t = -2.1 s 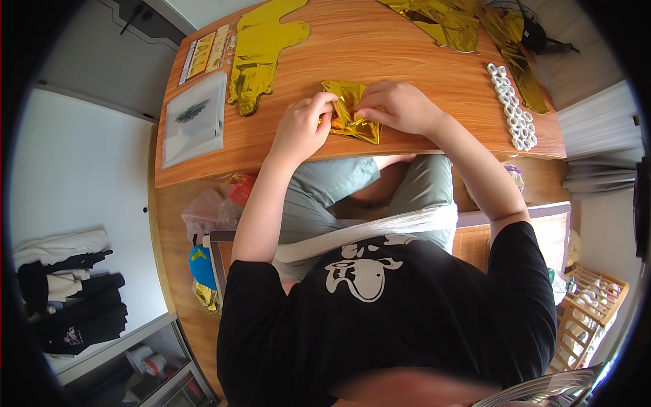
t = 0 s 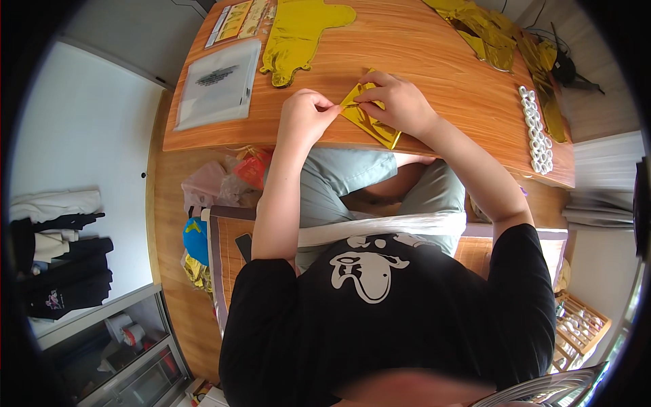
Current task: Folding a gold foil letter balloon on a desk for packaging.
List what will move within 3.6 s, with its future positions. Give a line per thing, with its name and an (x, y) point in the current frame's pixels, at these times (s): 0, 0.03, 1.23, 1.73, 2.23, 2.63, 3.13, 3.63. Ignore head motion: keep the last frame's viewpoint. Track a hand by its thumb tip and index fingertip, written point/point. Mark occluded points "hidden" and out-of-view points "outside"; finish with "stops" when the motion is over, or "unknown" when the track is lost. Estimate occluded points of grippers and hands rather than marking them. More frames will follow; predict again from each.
folded gold foil balloon: (370, 110) (370, 110) (383, 109) (385, 108) (382, 111) (383, 113) (385, 121) (386, 121)
left hand: (337, 108)/(330, 106) (337, 109)/(330, 107) (364, 150)/(359, 115) (366, 150)/(361, 122) (363, 151)/(361, 126) (365, 158)/(366, 136) (353, 138)/(358, 121) (267, 24)/(249, 19)
right hand: (366, 106)/(361, 99) (366, 106)/(361, 100) (373, 115)/(364, 107) (377, 119)/(378, 106) (374, 138)/(377, 107) (372, 153)/(373, 117) (382, 157)/(375, 131) (383, 162)/(378, 134)

